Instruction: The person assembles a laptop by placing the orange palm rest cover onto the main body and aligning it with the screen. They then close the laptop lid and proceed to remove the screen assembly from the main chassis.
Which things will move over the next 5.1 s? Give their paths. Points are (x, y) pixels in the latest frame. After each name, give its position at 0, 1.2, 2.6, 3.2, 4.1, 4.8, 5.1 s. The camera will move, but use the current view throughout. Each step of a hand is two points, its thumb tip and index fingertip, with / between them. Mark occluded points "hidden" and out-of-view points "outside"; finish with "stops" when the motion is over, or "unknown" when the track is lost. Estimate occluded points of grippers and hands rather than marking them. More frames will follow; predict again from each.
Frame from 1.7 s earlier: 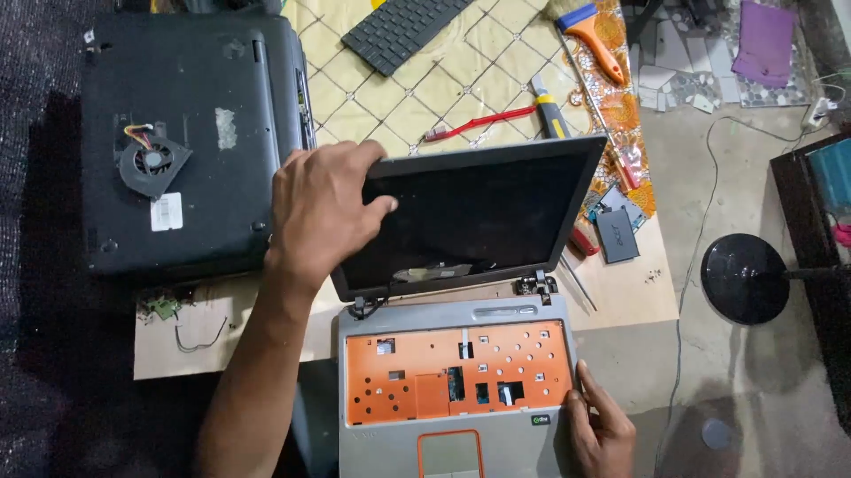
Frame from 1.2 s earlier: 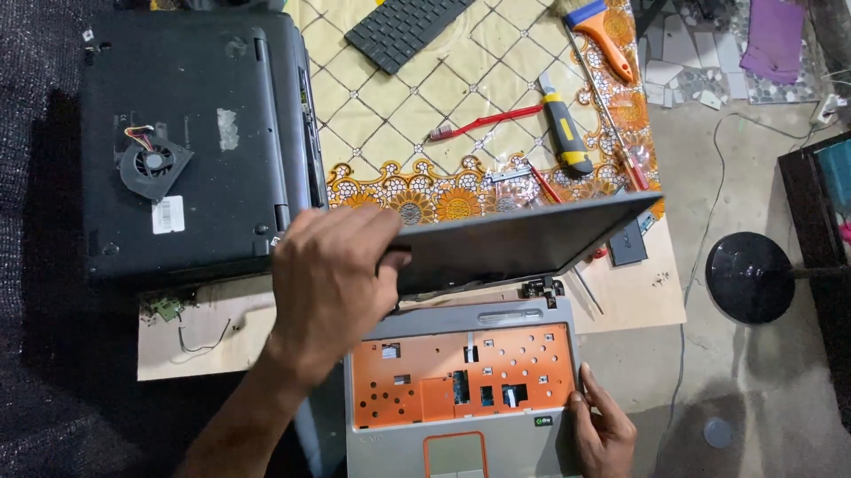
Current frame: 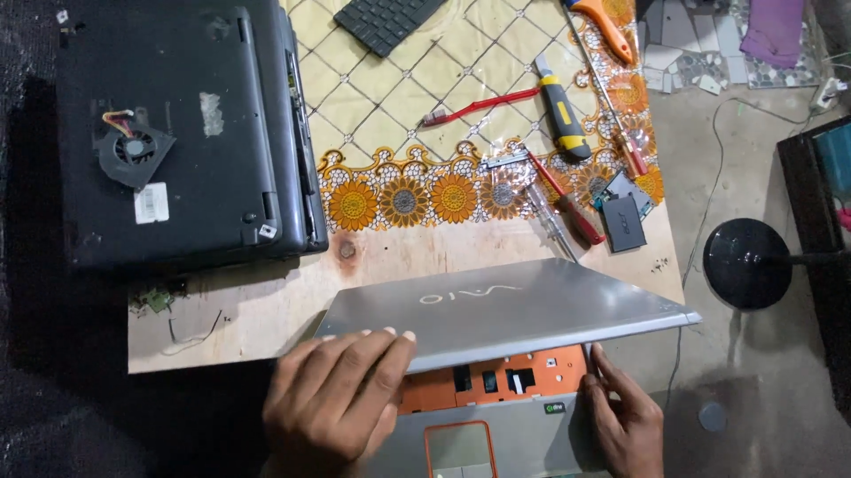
left hand: (367, 357)/(409, 341) (325, 348)/(328, 316) (347, 323)/(341, 294) (337, 313)/(341, 305) (338, 314)/(336, 299) (335, 315)/(334, 302) (333, 366)/(326, 342)
right hand: (590, 378)/(597, 345) (597, 375)/(592, 348) (588, 371)/(594, 338) (589, 365)/(589, 333) (588, 374)/(592, 342) (579, 370)/(574, 356) (577, 371)/(578, 367)

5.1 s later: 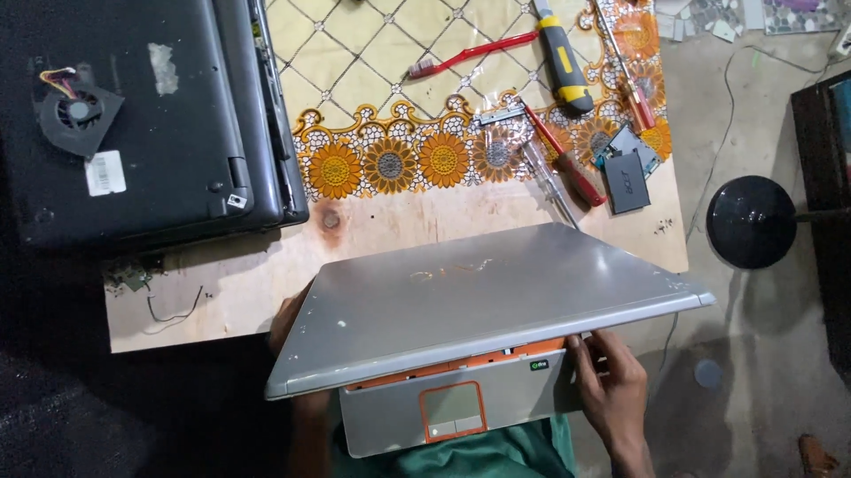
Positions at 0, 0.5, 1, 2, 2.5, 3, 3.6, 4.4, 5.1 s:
silver VAIO laptop: (465, 332) (469, 333) (472, 322) (453, 267) (450, 267) (458, 270) (458, 262) (457, 259) (451, 259)
orange and silver palm rest cover: (455, 377) (451, 381) (454, 361) (445, 298) (445, 297) (455, 302) (456, 292) (453, 286) (451, 285)
left hand: (322, 344)/(315, 320) (347, 390)/(338, 369) (347, 387)/(339, 363) (343, 334)/(325, 304) (349, 357)/(322, 325) (355, 360)/(324, 330) (360, 349)/(323, 319) (357, 336)/(324, 300) (369, 376)/(340, 351)
right hand: (575, 342)/(577, 339) (574, 347)/(575, 341) (571, 347)/(583, 322) (560, 296)/(575, 271) (553, 317)/(577, 286) (560, 325)/(585, 296) (564, 311)/(591, 282) (557, 304)/(582, 272) (533, 352)/(570, 291)

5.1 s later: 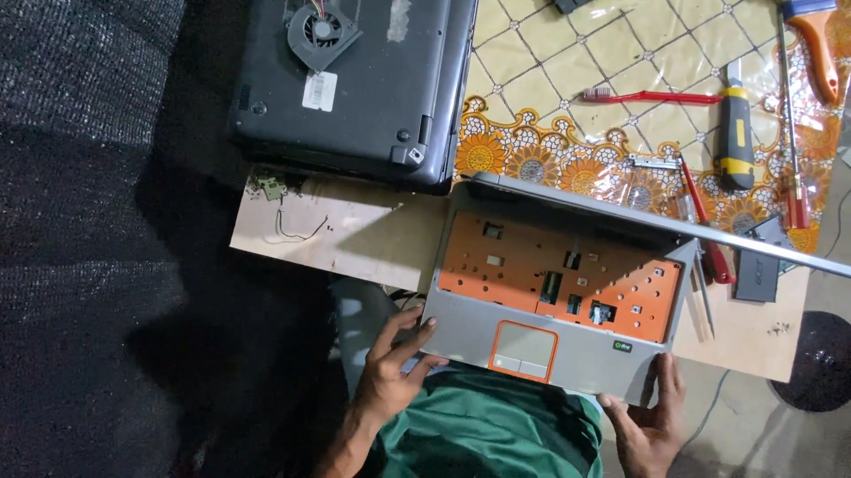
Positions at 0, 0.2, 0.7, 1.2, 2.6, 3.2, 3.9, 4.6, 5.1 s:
silver VAIO laptop: (572, 279) (573, 280) (569, 275) (570, 280) (608, 283) (608, 283) (582, 289) (570, 268) (573, 231)
orange and silver palm rest cover: (552, 303) (553, 303) (552, 302) (553, 304) (597, 289) (557, 308) (555, 309) (554, 305) (554, 302)
left hand: (440, 357)/(433, 323) (441, 357)/(433, 325) (449, 362)/(434, 321) (455, 366)/(422, 301) (523, 345)/(472, 264) (474, 383)/(450, 309) (454, 358)/(437, 318) (461, 316)/(424, 270) (459, 315)/(424, 270)
right hand: (607, 398)/(670, 354) (606, 405)/(656, 361) (604, 402)/(658, 366) (619, 396)/(667, 357) (824, 372)/(772, 337) (671, 369)/(680, 354) (679, 233)/(721, 224) (653, 192)/(674, 208) (674, 123)/(708, 144)

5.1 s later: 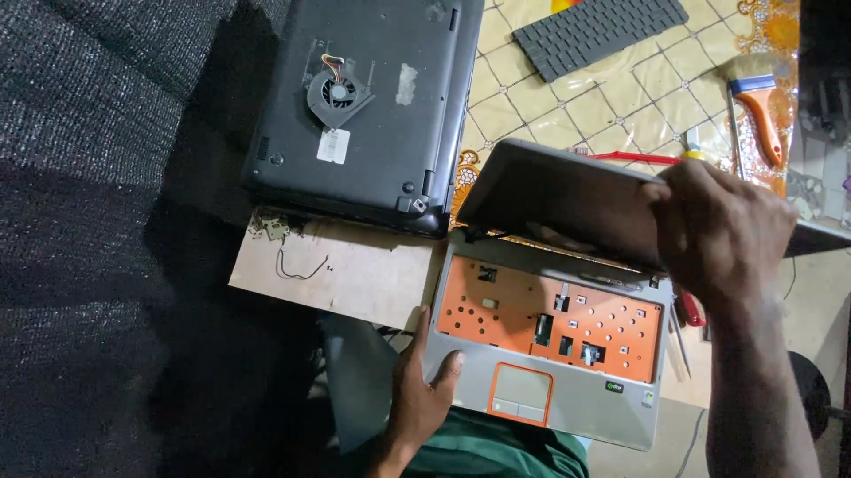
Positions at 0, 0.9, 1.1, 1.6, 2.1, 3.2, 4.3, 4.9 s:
left hand: (456, 355)/(421, 310) (454, 359)/(421, 310) (454, 361)/(418, 310) (455, 363)/(419, 312) (456, 356)/(419, 311) (432, 328)/(414, 296) (428, 332)/(422, 293) (429, 323)/(423, 284)
right hand: (647, 188)/(676, 205) (613, 88)/(613, 106) (604, 84)/(607, 106) (589, 89)/(590, 106) (604, 112)/(623, 83) (633, 369)/(665, 349) (657, 365)/(667, 335) (678, 371)/(675, 338)

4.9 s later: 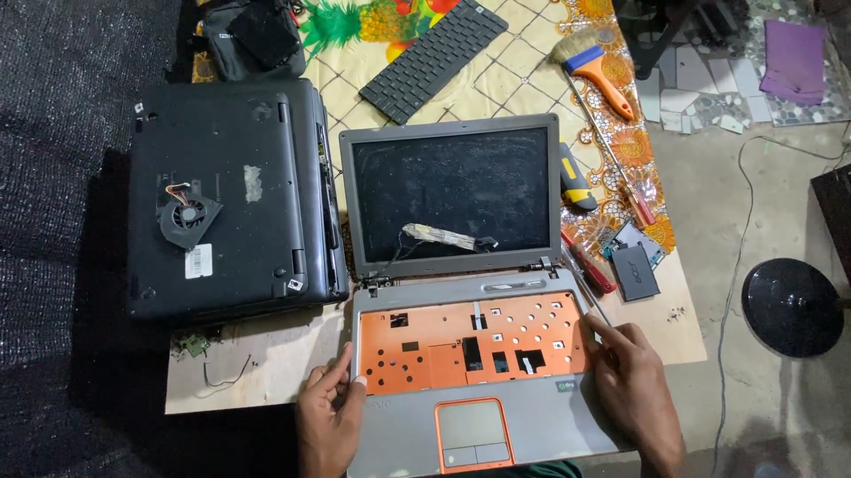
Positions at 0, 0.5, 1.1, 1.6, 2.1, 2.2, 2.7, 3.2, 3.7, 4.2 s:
silver VAIO laptop: (463, 284) (463, 284) (463, 284) (463, 284) (463, 284) (460, 278) (465, 279) (466, 295) stops
left hand: (360, 380)/(346, 344) (362, 392)/(344, 357) (365, 390)/(347, 356) (364, 382)/(348, 346) (359, 369)/(349, 337) (360, 366)/(350, 337) (361, 351)/(357, 332) (368, 369)/(361, 336) (370, 332)/(359, 309) (370, 323)/(362, 304)
right hand: (596, 344)/(589, 312) (594, 352)/(585, 321) (589, 350)/(584, 319) (584, 342)/(574, 311) (580, 341)/(570, 314) (581, 341)/(569, 315) (570, 334)/(569, 318) (584, 340)/(578, 315) (513, 320)/(506, 302) (375, 307)/(366, 294)

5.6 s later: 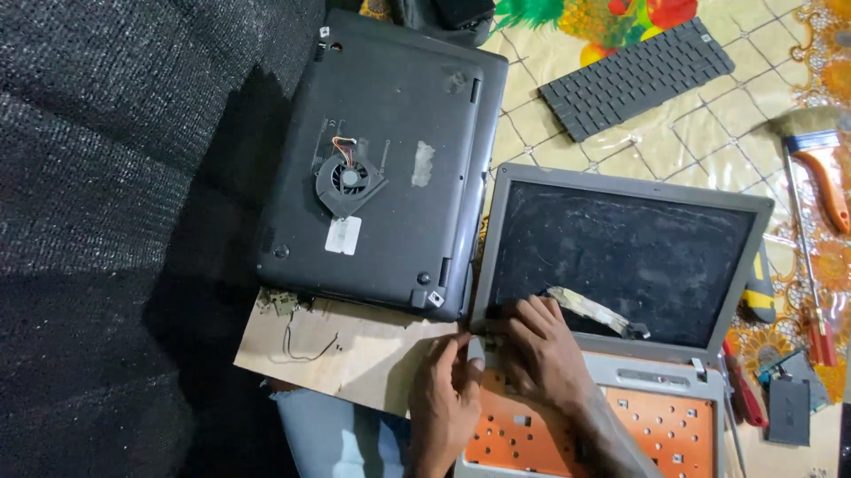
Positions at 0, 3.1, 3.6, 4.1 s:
silver VAIO laptop: (605, 358) outside outside outside
left hand: (474, 358)/(472, 339) outside outside outside/(496, 477)

